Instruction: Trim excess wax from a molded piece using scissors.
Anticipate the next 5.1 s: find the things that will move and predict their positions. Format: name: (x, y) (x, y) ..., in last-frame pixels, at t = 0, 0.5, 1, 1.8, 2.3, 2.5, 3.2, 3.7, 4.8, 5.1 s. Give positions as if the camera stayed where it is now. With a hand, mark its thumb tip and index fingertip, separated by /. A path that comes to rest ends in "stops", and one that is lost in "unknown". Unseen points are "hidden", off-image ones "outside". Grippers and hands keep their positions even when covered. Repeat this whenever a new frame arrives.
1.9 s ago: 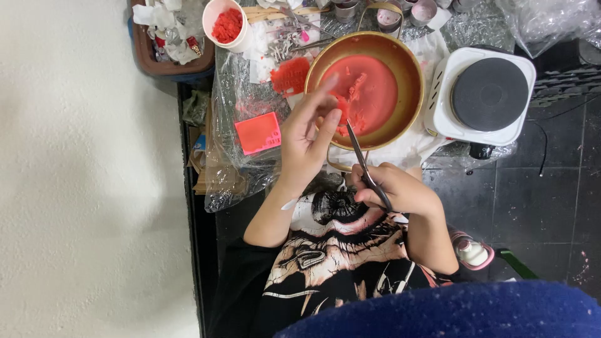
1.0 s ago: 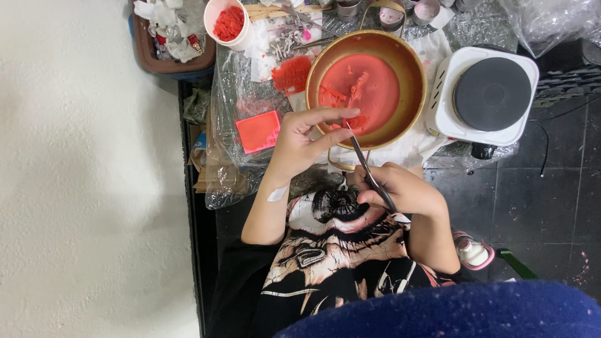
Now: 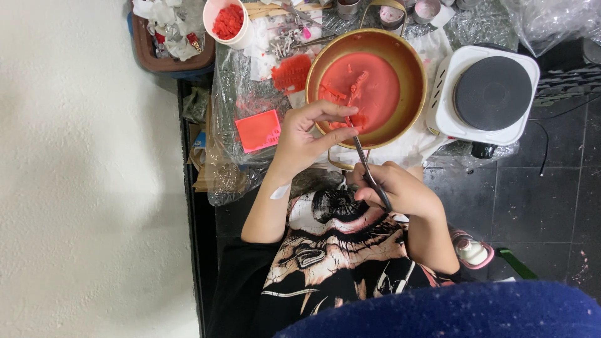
black-handled scissors: (366, 169) (411, 121) (408, 111) (411, 110) (363, 154) (363, 156) (363, 157) (365, 163) stops
small red wax piece: (355, 121) (360, 121) (356, 116) (350, 108) (347, 105) (349, 105) (347, 108) (341, 110) (349, 111) (349, 112)
left hand: (352, 133)/(350, 115) (355, 128)/(357, 112) (230, 33)/(223, 15) (346, 113)/(354, 102) (337, 113)/(337, 101) (339, 113)/(339, 101) (343, 119)/(343, 101) (335, 116)/(333, 104) (347, 125)/(346, 103) (347, 119)/(349, 101)
right hand: (353, 197)/(366, 191) (378, 134)/(375, 126) (376, 122)/(376, 126) (392, 120)/(375, 118) (345, 179)/(360, 173) (344, 179)/(359, 173) (346, 179)/(361, 173) (349, 188)/(359, 179) (354, 191)/(367, 182) (357, 192)/(368, 183)

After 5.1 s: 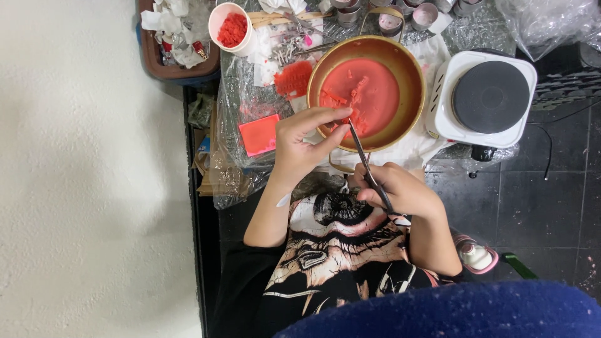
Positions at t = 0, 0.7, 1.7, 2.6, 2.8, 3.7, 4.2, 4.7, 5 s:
black-handled scissors: (366, 167) (376, 175) (356, 158) (327, 142) (326, 143) (381, 126) (401, 119) stops
small red wax piece: (347, 119) (343, 134) (307, 120) (288, 102) (288, 99) (298, 93) (363, 130) (365, 133) (367, 139)
left hand: (345, 126)/(346, 109) (344, 141)/(349, 126) (307, 126)/(311, 112) (281, 104)/(286, 94) (278, 92)/(282, 85) (293, 92)/(299, 79) (356, 131)/(356, 111) (359, 142)/(359, 130) (359, 147)/(362, 137)
right hand: (356, 198)/(368, 189) (375, 204)/(384, 199) (353, 185)/(369, 174) (322, 167)/(340, 151) (318, 166)/(334, 146) (359, 148)/(358, 150) (366, 135)/(366, 132) (370, 136)/(372, 132) (374, 139)/(369, 136)

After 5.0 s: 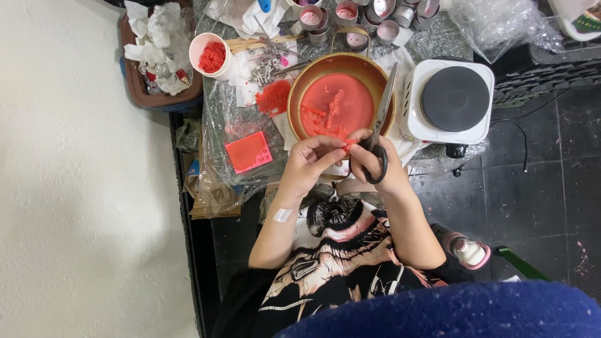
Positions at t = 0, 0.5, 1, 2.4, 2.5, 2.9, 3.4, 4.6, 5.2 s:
black-handled scissors: (378, 128) (375, 130) (380, 128) (380, 127) (379, 130) (382, 132) (379, 130) (347, 183) (347, 182)
small red wax piece: (347, 146) (350, 148) (345, 141) (337, 139) (338, 140) (343, 144) (347, 145) (320, 139) (321, 139)
left hand: (340, 155)/(342, 146) (346, 151)/(344, 143) (338, 144)/(340, 139) (329, 141)/(332, 130) (330, 141)/(330, 131) (337, 149)/(339, 140) (342, 150)/(342, 141) (311, 140)/(316, 137) (313, 142)/(315, 138)
right hand: (353, 147)/(348, 144) (357, 141)/(351, 148) (352, 140)/(351, 143) (349, 141)/(349, 137) (343, 146)/(346, 143) (346, 147)/(348, 144) (351, 145)/(349, 144) (342, 213)/(350, 204) (339, 211)/(351, 202)

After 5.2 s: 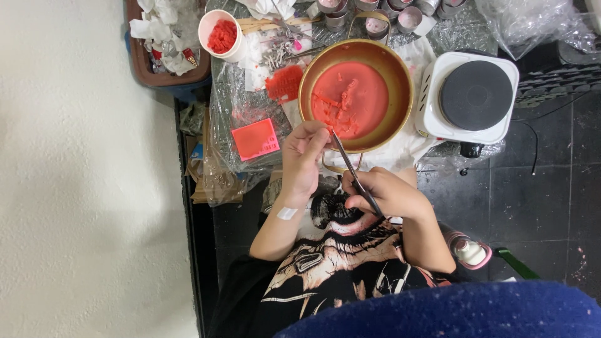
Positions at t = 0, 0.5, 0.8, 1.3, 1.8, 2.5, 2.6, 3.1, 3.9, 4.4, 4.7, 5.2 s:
black-handled scissors: (355, 177) (361, 176) (367, 174) (371, 160) (372, 162) (377, 151) (386, 140) (410, 122) (399, 121) (393, 122) (397, 128) (409, 126)
textured red wax sheet: (284, 83) (284, 83) (284, 83) (284, 83) (284, 83) (242, 86) (259, 93) (365, 113) (344, 119) (342, 119) (339, 117) (323, 114)
small red wax piece: (330, 131) (334, 133) (336, 131) (323, 115) (227, 45) hidden hidden hidden hidden hidden hidden hidden
left hand: (322, 133)/(323, 128) (327, 136)/(329, 132) (332, 132)/(331, 126) (323, 124)/(322, 117) (234, 52)/(227, 45) (250, 97)/(242, 92) (268, 104)/(258, 95) (358, 137)/(357, 123) (347, 142)/(337, 113) (349, 141)/(338, 114) (347, 137)/(342, 116) (336, 131)/(333, 116)
right hand: (346, 206)/(357, 197) (353, 208)/(364, 195) (357, 201)/(371, 190) (359, 185)/(368, 176) (361, 183)/(368, 175) (361, 173)/(363, 172) (367, 159)/(361, 158) (383, 129)/(382, 130) (372, 133)/(369, 133) (362, 140)/(363, 137) (361, 139)/(363, 135) (371, 133)/(372, 130)

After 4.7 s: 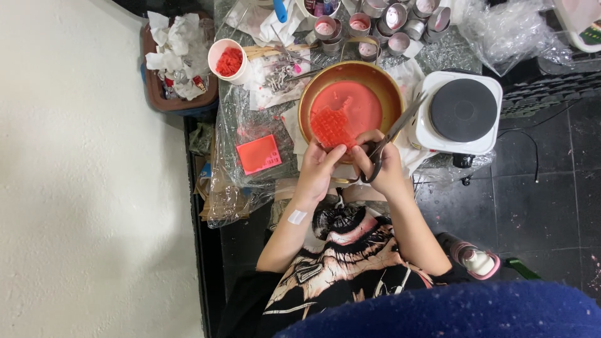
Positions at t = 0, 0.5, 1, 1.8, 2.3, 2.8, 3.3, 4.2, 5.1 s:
black-handled scissors: (388, 137) (399, 136) (401, 134) (388, 137) (391, 140) (392, 135) (398, 137) (374, 131) (382, 134)
textured red wax sheet: (332, 129) (317, 127) (264, 119) (266, 121) (266, 121) (266, 121) (266, 121) (330, 140) (336, 149)
left hand: (341, 147)/(337, 128) (331, 142)/(328, 129) (268, 128)/(251, 125) (351, 154)/(351, 144) (352, 152)/(355, 144) (261, 107)/(260, 107) (236, 95)/(229, 85) (325, 143)/(316, 127) (338, 146)/(336, 127)
right hand: (354, 149)/(356, 145) (363, 143)/(365, 140) (370, 143)/(370, 143) (358, 153)/(358, 152) (360, 153)/(359, 151) (366, 148)/(365, 146) (367, 150)/(371, 152) (346, 147)/(347, 140) (355, 148)/(354, 146)

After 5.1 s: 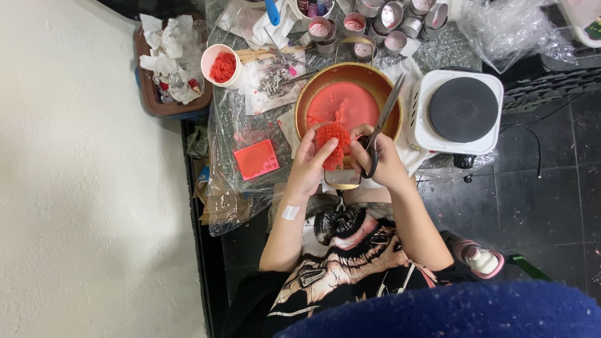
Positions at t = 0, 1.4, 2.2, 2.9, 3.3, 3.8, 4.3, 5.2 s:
black-handled scissors: (378, 129) (373, 127) (383, 122) (382, 125) (382, 128) (385, 130) (362, 175) (358, 176)
textured red wax sheet: (332, 145) (335, 140) (331, 137) (334, 143) (334, 145) (321, 129) stops
left hand: (334, 142)/(332, 123) (341, 145)/(333, 117) (336, 135)/(327, 118) (340, 138)/(334, 120) (339, 141)/(337, 125) (325, 133)/(320, 114) (321, 130)/(315, 109) (326, 134)/(319, 109)
right hand: (352, 143)/(351, 142) (354, 146)/(352, 147) (350, 140)/(349, 132) (352, 146)/(354, 141) (350, 149)/(354, 145) (356, 139)/(356, 136) (347, 193)/(359, 192) (347, 200)/(358, 197)

